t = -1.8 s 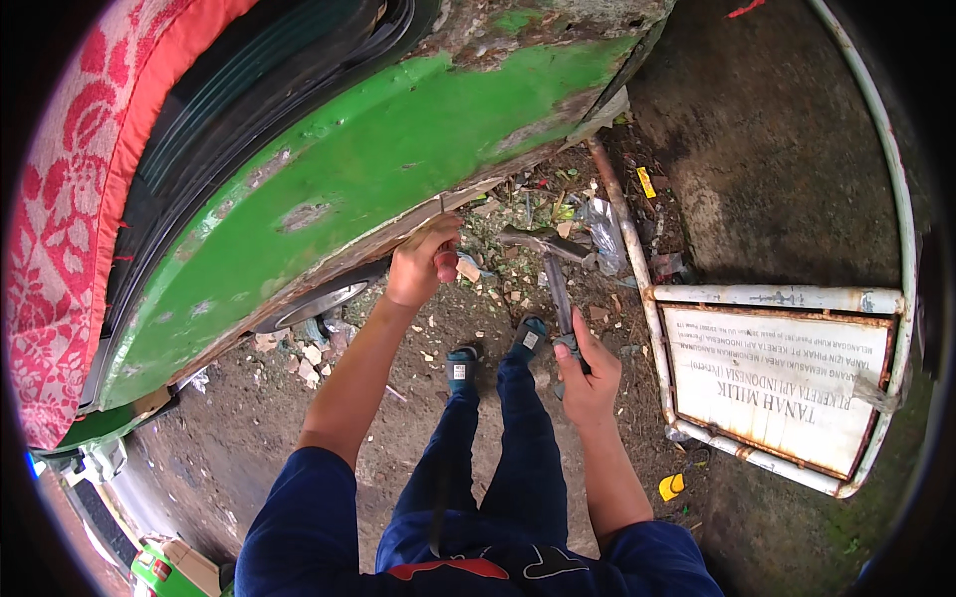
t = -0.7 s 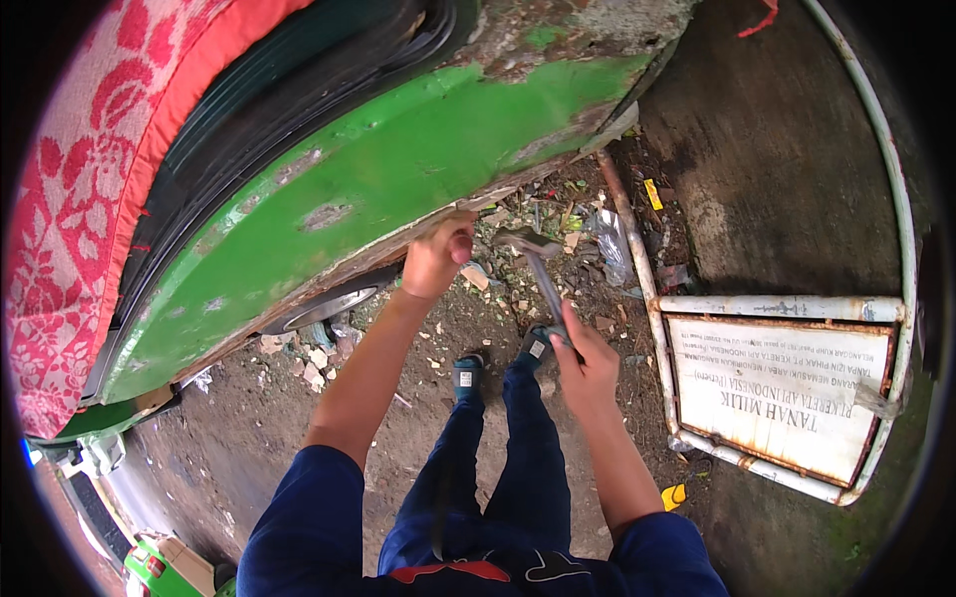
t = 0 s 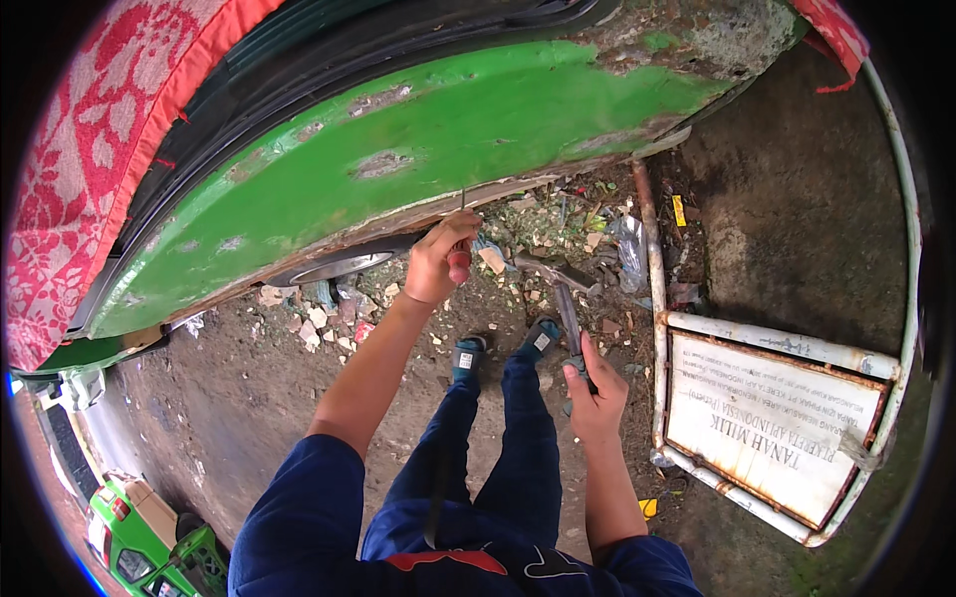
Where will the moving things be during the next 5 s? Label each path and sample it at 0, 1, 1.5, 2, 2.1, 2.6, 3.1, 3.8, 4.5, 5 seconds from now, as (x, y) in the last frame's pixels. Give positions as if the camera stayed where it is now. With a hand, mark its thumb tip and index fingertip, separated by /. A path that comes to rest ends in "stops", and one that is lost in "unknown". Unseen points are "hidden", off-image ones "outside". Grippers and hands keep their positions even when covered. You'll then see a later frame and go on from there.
metal claw hammer: (569, 316) (559, 264) (579, 280) (521, 239) (544, 237) (623, 290) (653, 305) (596, 302) (473, 316) (411, 331)
red-handled screwdriver: (460, 245) (433, 200) (442, 208) (455, 197) (460, 204) (437, 226) (398, 277) (353, 291) (374, 272) (379, 263)
left hand: (466, 249)/(472, 234) (453, 195)/(450, 190) (458, 206)/(459, 199) (465, 201)/(464, 190) (467, 202)/(468, 189) (456, 224)/(454, 216) (420, 272)/(415, 267) (361, 293)/(363, 283) (378, 282)/(379, 269) (383, 276)/(385, 259)
right hand: (566, 370)/(581, 336) (558, 326)/(578, 278) (573, 344)/(591, 305) (543, 301)/(547, 249) (550, 305)/(566, 251) (623, 347)/(639, 306) (657, 360)/(664, 317) (584, 358)/(606, 305) (479, 380)/(495, 333) (428, 383)/(424, 342)

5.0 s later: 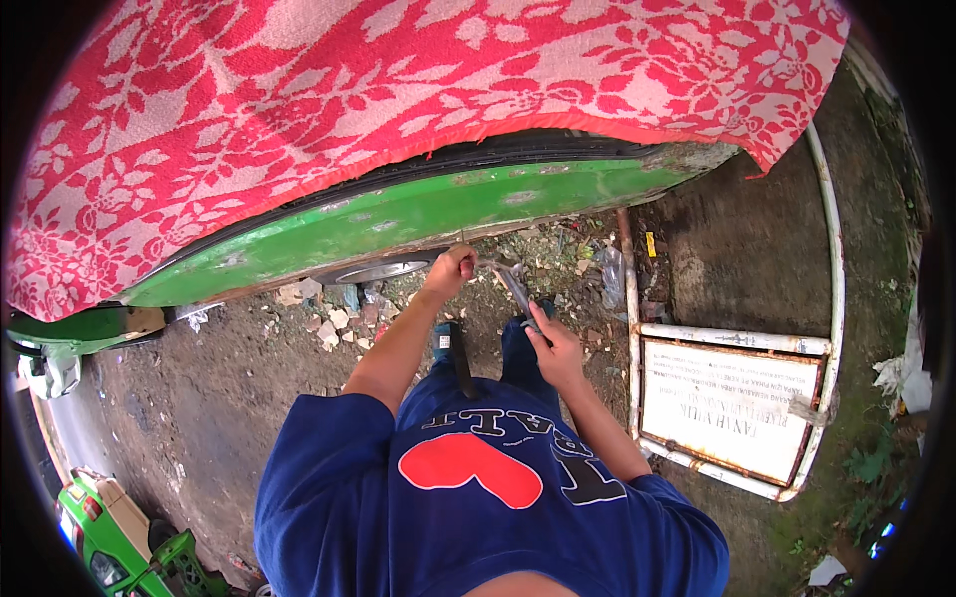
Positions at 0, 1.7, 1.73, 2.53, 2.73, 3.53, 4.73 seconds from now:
metal claw hammer: (520, 298) (532, 305) (537, 309) (496, 257) (506, 260) (540, 290) (539, 267)
red-handled screwdriver: (466, 261) (476, 268) (477, 269) (456, 236) (464, 240) (468, 262) (454, 259)
left hand: (466, 271)/(472, 258) (483, 276)/(483, 264) (482, 275)/(483, 264) (465, 240)/(470, 235) (473, 245)/(474, 241) (471, 267)/(473, 262) (460, 258)/(463, 258)
right hand: (527, 333)/(530, 305) (542, 339)/(546, 313) (545, 341)/(549, 315) (517, 295)/(515, 266) (522, 299)/(524, 269) (545, 325)/(551, 298) (543, 302)/(550, 273)

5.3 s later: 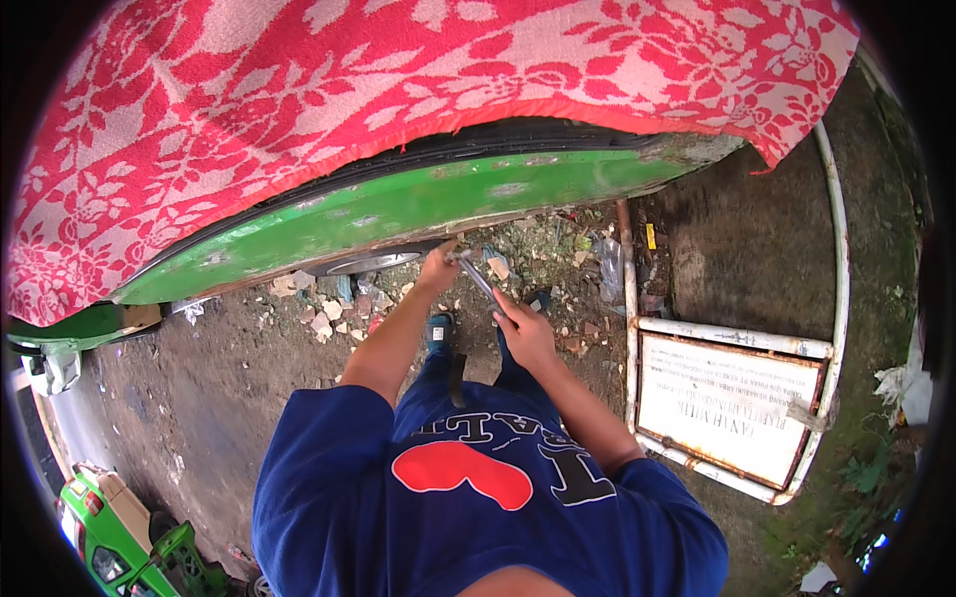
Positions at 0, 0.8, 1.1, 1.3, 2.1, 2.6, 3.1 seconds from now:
metal claw hammer: (482, 285) (549, 297) (541, 282) (524, 264) (550, 282) (526, 285) (562, 304)
red-handled screwdriver: (450, 257) (483, 260) (484, 241) (485, 235) (468, 242) (470, 267) (487, 261)
left hand: (482, 266)/(488, 256) (486, 263)/(489, 258) (491, 242)/(493, 237) (493, 239)/(493, 230) (481, 247)/(478, 243) (473, 266)/(478, 263) (488, 263)/(492, 261)
right hand: (521, 323)/(521, 295) (554, 333)/(561, 307) (545, 317)/(551, 288) (537, 302)/(540, 274) (552, 316)/(561, 288) (531, 314)/(537, 288) (557, 338)/(570, 314)

